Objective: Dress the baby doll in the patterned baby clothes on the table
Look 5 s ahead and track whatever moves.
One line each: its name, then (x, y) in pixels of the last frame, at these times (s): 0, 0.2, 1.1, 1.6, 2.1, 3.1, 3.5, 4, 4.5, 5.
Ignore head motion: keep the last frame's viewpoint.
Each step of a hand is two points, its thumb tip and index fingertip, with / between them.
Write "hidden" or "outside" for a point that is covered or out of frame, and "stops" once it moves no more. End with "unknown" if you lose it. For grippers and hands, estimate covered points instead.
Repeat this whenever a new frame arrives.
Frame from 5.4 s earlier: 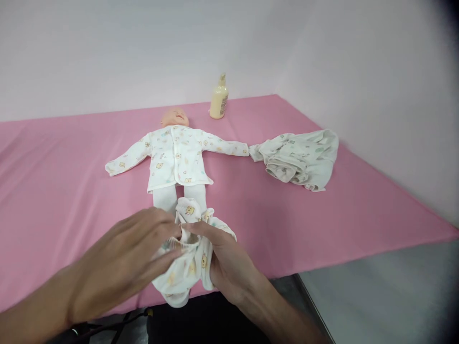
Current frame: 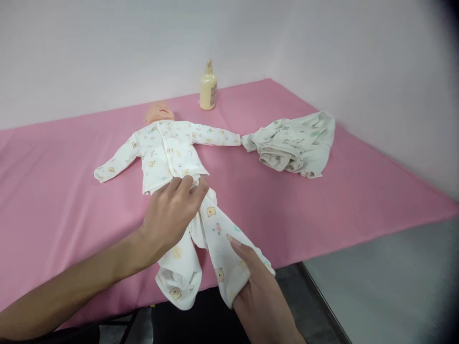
white bear-patterned baby pants: (212, 237) (213, 238) (215, 236) (215, 240) (202, 236) (196, 231) (187, 232) (189, 233) (186, 234) (190, 217)
left hand: (177, 194)/(201, 181) (196, 202)/(201, 200) (225, 249)/(202, 231) (225, 224)/(202, 232) (197, 208)/(188, 221) (178, 244)/(184, 236) (181, 199)/(179, 180) (182, 180)/(179, 185) (185, 208)/(182, 202) (195, 245)/(203, 232)
right hand: (234, 238)/(216, 217) (235, 236)/(219, 218) (242, 232)/(221, 225) (248, 232)/(223, 223) (231, 249)/(221, 227) (216, 258)/(214, 248) (215, 263)/(208, 252) (209, 253)/(211, 242) (202, 250)/(196, 252) (204, 239)/(203, 244)

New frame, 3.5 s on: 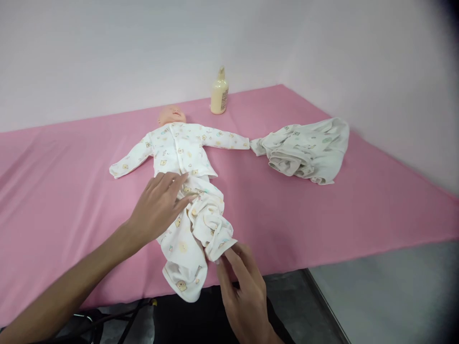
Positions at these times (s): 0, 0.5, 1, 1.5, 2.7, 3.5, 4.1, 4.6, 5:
white bear-patterned baby pants: (196, 227) (197, 229) (195, 229) (199, 213) (192, 226) (189, 238) (190, 237) stops
left hand: (190, 196)/(189, 178) (192, 178)/(189, 183) (194, 205)/(192, 199) (203, 239)/(212, 228) (209, 280)/(224, 265) (164, 204)/(169, 201) (167, 205)/(171, 201) stops
right hand: (222, 259)/(215, 247) (215, 249)/(217, 239) (209, 246)/(204, 247) (211, 235)/(210, 240) (225, 274)/(211, 259) (216, 277)/(197, 269) (214, 254)/(200, 260) (213, 243)/(209, 238) (216, 242)/(221, 237)

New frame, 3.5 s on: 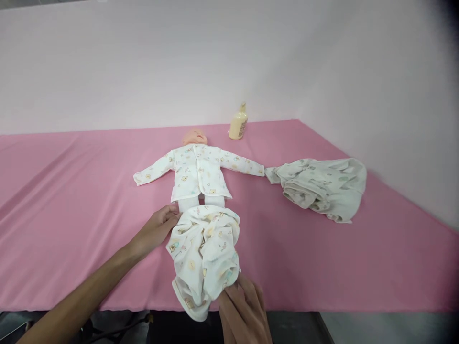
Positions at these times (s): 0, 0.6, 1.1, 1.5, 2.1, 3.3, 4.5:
white bear-patterned baby pants: (204, 252) (204, 251) (203, 248) (205, 249) (209, 251) (205, 243) (208, 243)
left hand: (185, 215)/(186, 213) (186, 217)/(188, 214) (188, 219)/(189, 214) (188, 219)/(190, 214) (194, 216)/(197, 213) (197, 215)/(206, 211) (188, 213)/(187, 206)
right hand: (228, 297)/(209, 285) (227, 273)/(212, 276) (225, 262)/(222, 256) (228, 262)/(234, 258) (222, 259)/(232, 253) (221, 253)/(221, 238) (224, 250)/(227, 243)

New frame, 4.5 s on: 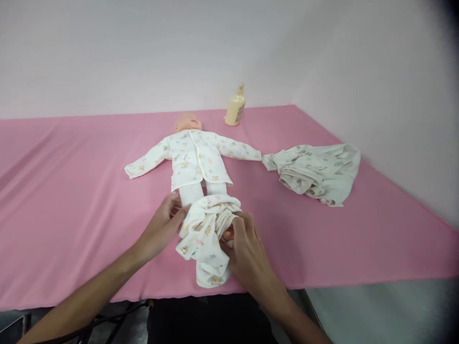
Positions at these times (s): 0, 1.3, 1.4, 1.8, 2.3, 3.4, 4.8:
white bear-patterned baby pants: (208, 233) (223, 235) (223, 235) (225, 234) (225, 229) (225, 241) (220, 237)
left hand: (186, 204)/(184, 196) (223, 236)/(233, 230) (221, 234)/(232, 231) (226, 229)/(228, 233) (232, 233)/(236, 234) (238, 233)/(231, 224) (216, 219)/(236, 207)
right hand: (224, 239)/(227, 232) (238, 248)/(239, 229) (235, 245)/(235, 229) (237, 242)/(234, 228) (240, 243)/(235, 231) (249, 210)/(233, 216) (239, 227)/(242, 200)

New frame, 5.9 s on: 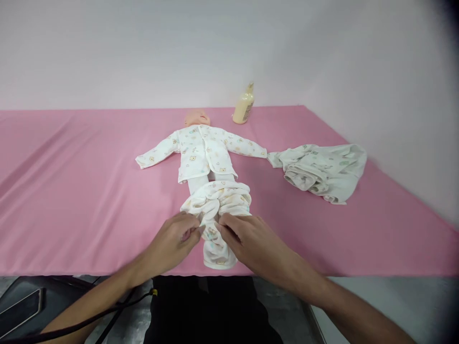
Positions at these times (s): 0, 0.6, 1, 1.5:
white bear-patterned baby pants: (215, 212) (216, 205) stops
left hand: (200, 226)/(190, 241) (200, 195)/(195, 207) (206, 243)/(192, 240) (201, 235)/(202, 235)
right hand: (225, 223)/(230, 237) (237, 226)/(230, 235) (238, 220)/(224, 218) (236, 227)/(237, 234)

